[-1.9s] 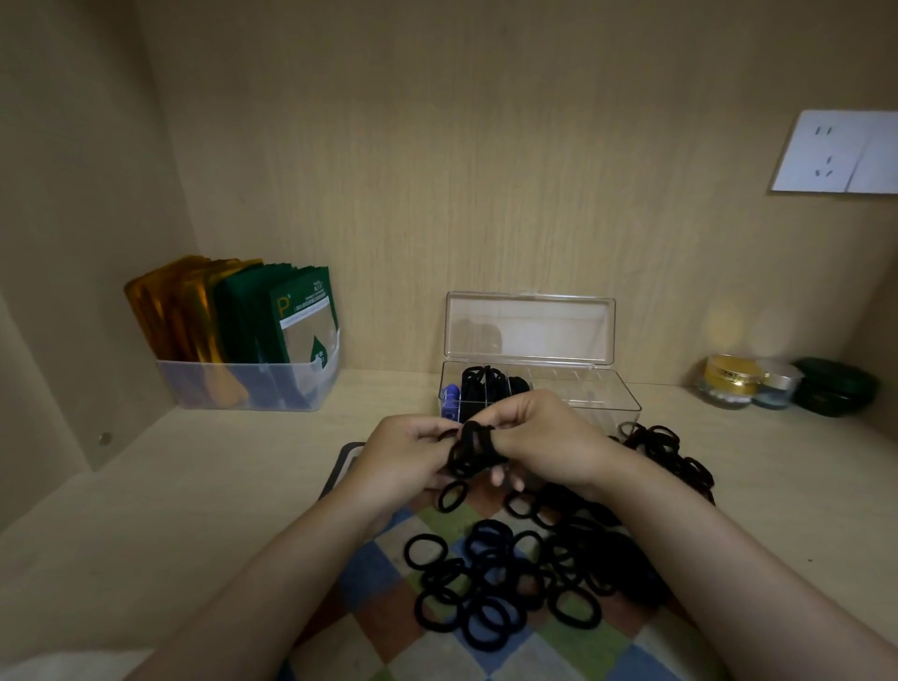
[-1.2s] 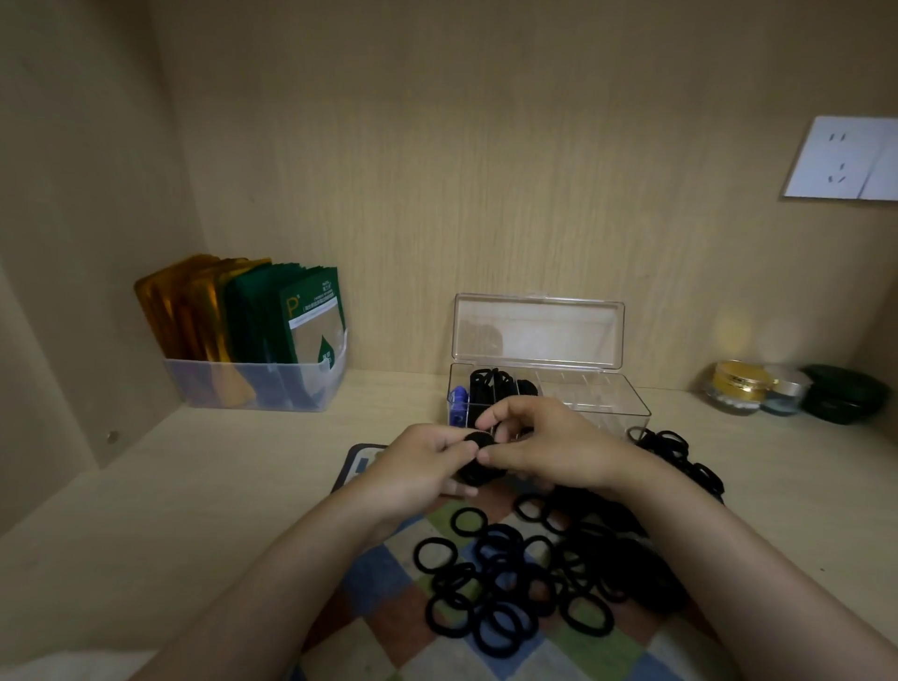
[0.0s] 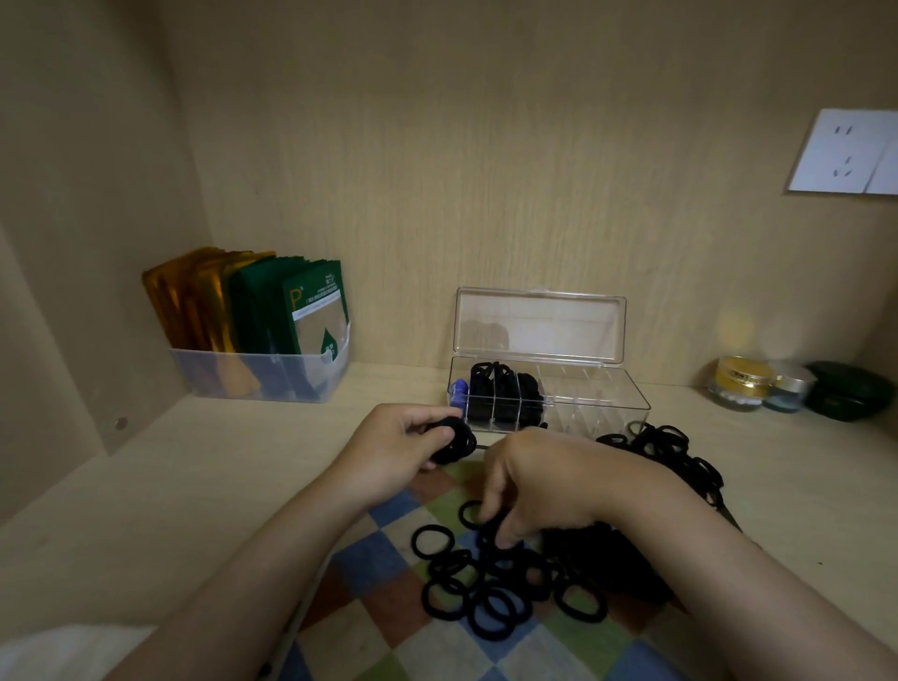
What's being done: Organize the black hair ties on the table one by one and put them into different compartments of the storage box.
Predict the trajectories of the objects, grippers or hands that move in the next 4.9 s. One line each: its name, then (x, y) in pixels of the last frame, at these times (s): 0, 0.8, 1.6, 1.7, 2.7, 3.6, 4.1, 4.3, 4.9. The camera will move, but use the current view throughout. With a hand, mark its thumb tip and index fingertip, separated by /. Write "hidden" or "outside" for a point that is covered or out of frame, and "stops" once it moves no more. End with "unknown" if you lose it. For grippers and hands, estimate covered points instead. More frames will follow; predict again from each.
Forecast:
bunch of black hair ties: (452, 440) (461, 441) (488, 443) (494, 447) (545, 352) (523, 383) stops
left hand: (449, 430)/(462, 407) (466, 428)/(475, 408) (486, 426)/(507, 422) (491, 430)/(510, 428) (545, 327)/(547, 333) (526, 381)/(524, 355) (530, 382)/(521, 354) (533, 387)/(529, 368) (530, 390)/(527, 365)
right hand: (492, 545)/(473, 516) (471, 434)/(475, 437) (473, 440)/(465, 427) (478, 448)/(472, 428) (546, 347)/(542, 353) (528, 377)/(540, 378) (537, 377)/(522, 380) (540, 381)/(523, 385) (534, 386)/(529, 400)

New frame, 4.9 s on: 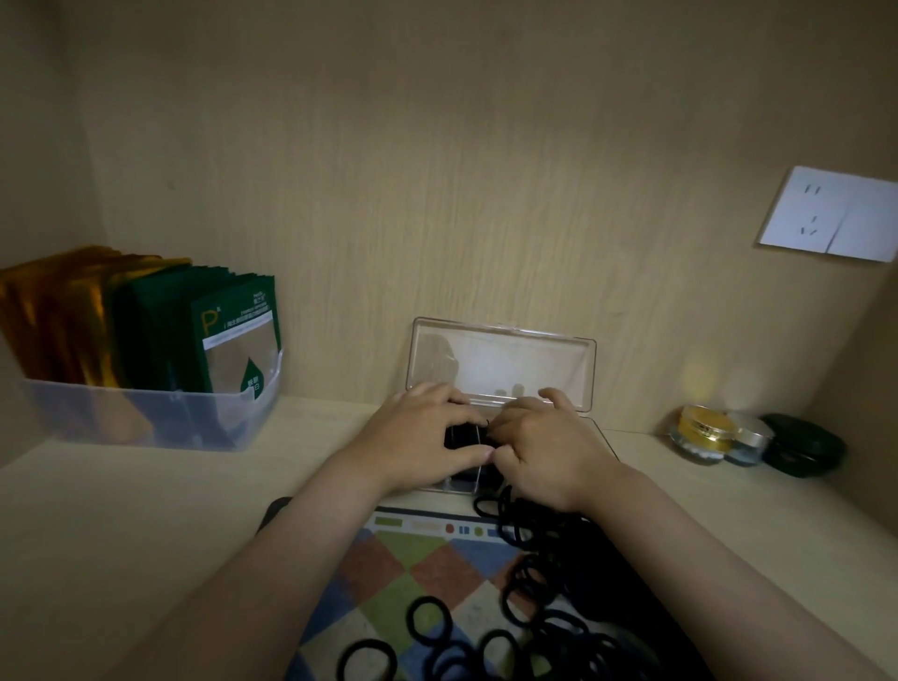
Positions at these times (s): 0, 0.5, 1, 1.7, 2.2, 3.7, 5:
bunch of black hair ties: hidden hidden (366, 665) outside outside (431, 632) (491, 519)
black hair tie: (428, 619) (428, 619) (433, 621) (460, 629) hidden hidden hidden
left hand: (494, 447)/(491, 414) (475, 475)/(479, 464) (381, 642)/(389, 649) (390, 672)/(410, 675) outside (436, 612)/(459, 623) (492, 502)/(516, 485)
right hand: (500, 443)/(490, 453) (506, 483)/(481, 488) (426, 611)/(416, 607) (466, 620)/(449, 630) outside/(445, 680) (551, 669)/(515, 664) (490, 517)/(496, 508)

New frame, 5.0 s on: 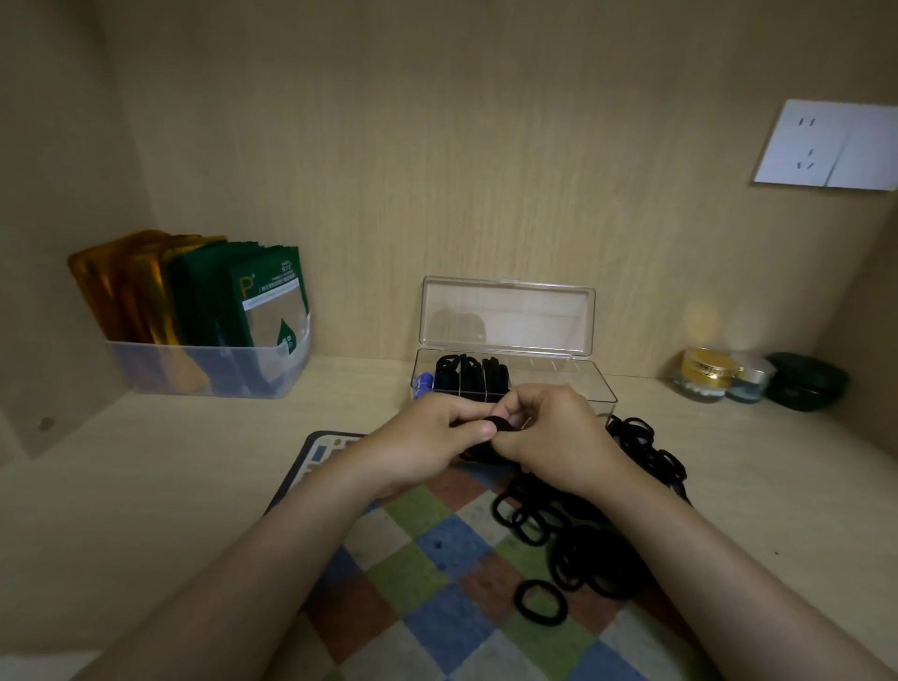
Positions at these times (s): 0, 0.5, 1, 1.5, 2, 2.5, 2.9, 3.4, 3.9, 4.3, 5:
bunch of black hair ties: (490, 438) (495, 426) (520, 407) (548, 350) (525, 402) stops
bunch of black hair ties: hidden hidden hidden hidden hidden hidden hidden (569, 473) (551, 441) (501, 423) (488, 418)
left hand: (490, 424)/(512, 411) (500, 410)/(502, 396) (520, 393)/(535, 380) (504, 333)/(520, 335) (489, 363)/(518, 350) (511, 387)/(523, 370) (527, 371)/(536, 354) (522, 463)/(545, 459) (546, 438)/(551, 409) (514, 415)/(518, 427) (496, 411)/(498, 418)
right hand: (490, 437)/(494, 428) (496, 420)/(489, 412) (521, 395)/(517, 407) (539, 342)/(551, 351) (514, 396)/(536, 383) (524, 380)/(539, 400) (545, 380)/(528, 388) (595, 525)/(544, 476) (544, 430)/(548, 444) (546, 410)/(551, 423) (542, 415)/(533, 424)

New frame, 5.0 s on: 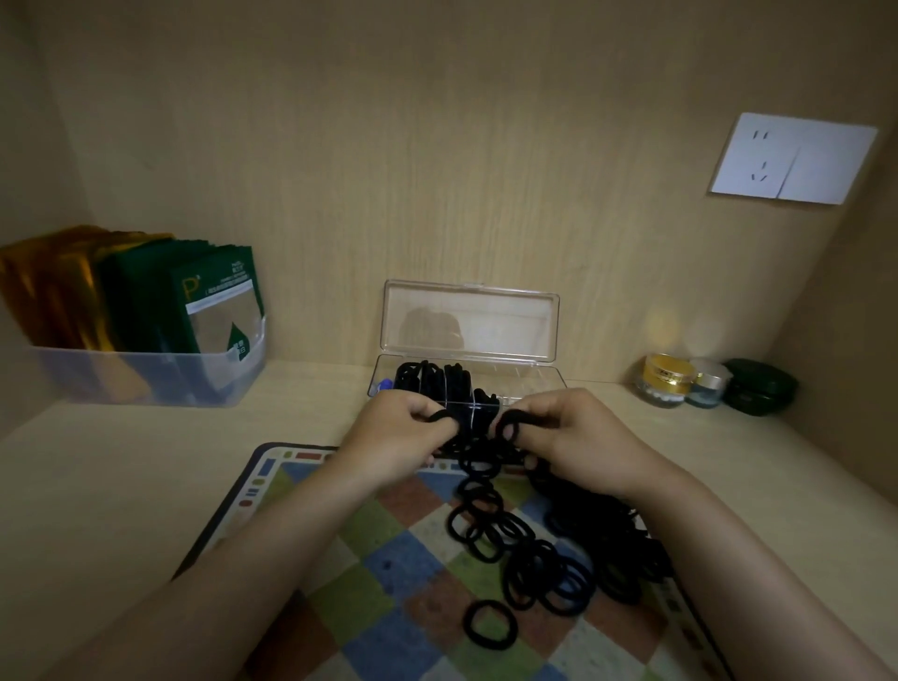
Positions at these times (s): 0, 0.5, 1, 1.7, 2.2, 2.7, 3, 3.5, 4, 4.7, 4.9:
bunch of black hair ties: (446, 428) (496, 447) (482, 434) (472, 438) (449, 434) (472, 434) (484, 434) (486, 431) (485, 426) (490, 359) (477, 369)
left hand: (455, 420)/(457, 427) (493, 433)/(503, 433) (472, 426)/(472, 429) (461, 423)/(470, 432) (449, 420)/(449, 427) (459, 415)/(466, 426) (476, 409)/(488, 430) (479, 419)/(490, 424) (483, 413)/(476, 417) (432, 347)/(454, 340) (443, 361)/(460, 341)
right hand: (500, 426)/(491, 434) (498, 440)/(505, 456) (486, 436)/(479, 395) (474, 430)/(475, 394) (491, 532)/(463, 480) (486, 429)/(488, 451) (490, 430)/(495, 448) (489, 429)/(501, 445) (481, 428)/(474, 432) (487, 357)/(499, 365) (476, 367)/(494, 375)

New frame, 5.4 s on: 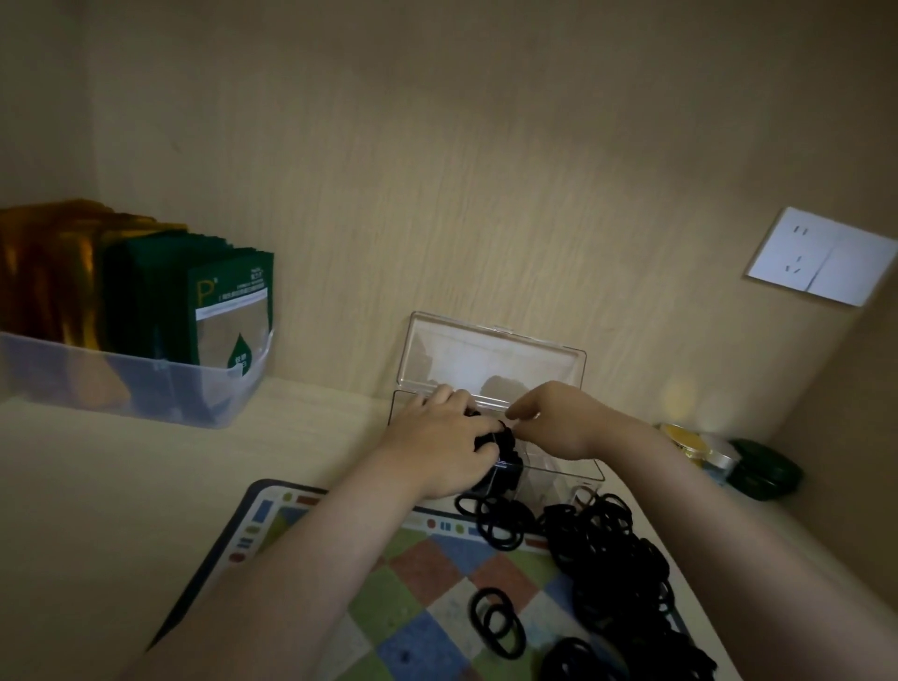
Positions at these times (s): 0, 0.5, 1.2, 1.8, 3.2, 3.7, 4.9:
bunch of black hair ties: (501, 520) (501, 520) (496, 513) (502, 517) (502, 506) (460, 503) (501, 519)
left hand: (496, 436)/(507, 413) (505, 433)/(507, 399) (498, 526)/(498, 511) (478, 514)/(488, 526) (503, 507)/(506, 510) (467, 506)/(471, 496) (506, 516)/(510, 494)
right hand: (516, 428)/(504, 425) (537, 424)/(514, 414) (508, 511)/(491, 494) (521, 514)/(516, 521) (510, 503)/(509, 489) (511, 542)/(510, 545) (509, 512)/(509, 507)

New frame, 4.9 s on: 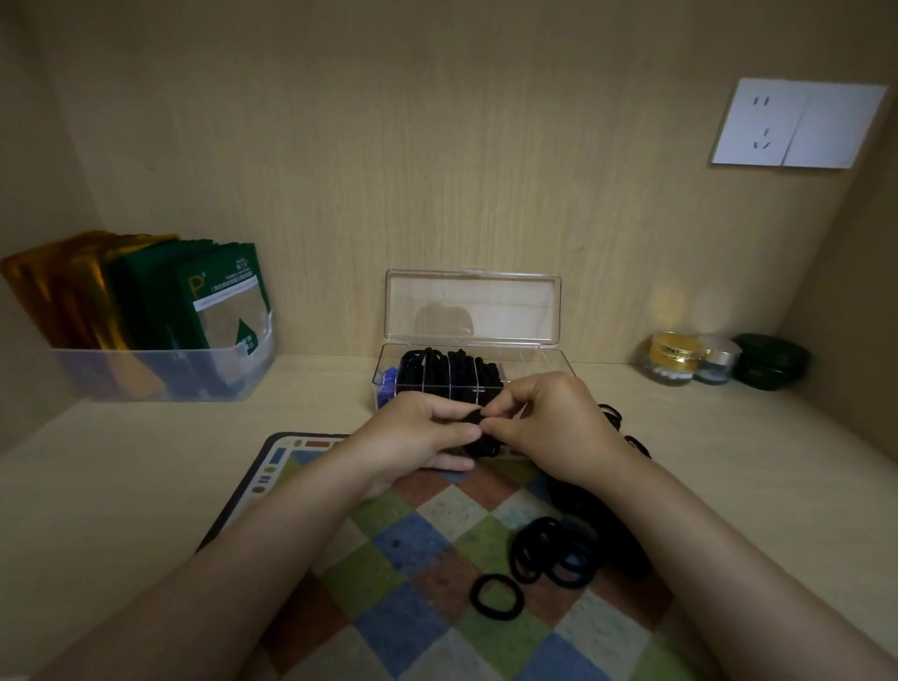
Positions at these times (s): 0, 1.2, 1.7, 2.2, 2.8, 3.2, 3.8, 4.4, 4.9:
bunch of black hair ties: (480, 434) (485, 438) (486, 421) (456, 414) (458, 418) (462, 422) (479, 409) (490, 402) (529, 354)
black hair tie: (497, 597) (497, 597) (497, 597) (497, 597) (497, 597) (487, 576) hidden hidden hidden
left hand: (481, 429)/(489, 413) (484, 419)/(496, 406) (475, 396)/(496, 413) (452, 399)/(462, 406) (452, 407)/(461, 405) (458, 409)/(468, 402) (477, 385)/(492, 390) (481, 393)/(483, 384) (496, 334)/(513, 330)
right hand: (482, 425)/(480, 420) (482, 429)/(485, 428) (477, 415)/(485, 411) (486, 431)/(484, 432) (479, 557)/(459, 543) (476, 560)/(461, 558) (490, 393)/(485, 398) (487, 404)/(479, 401) (522, 352)/(530, 363)

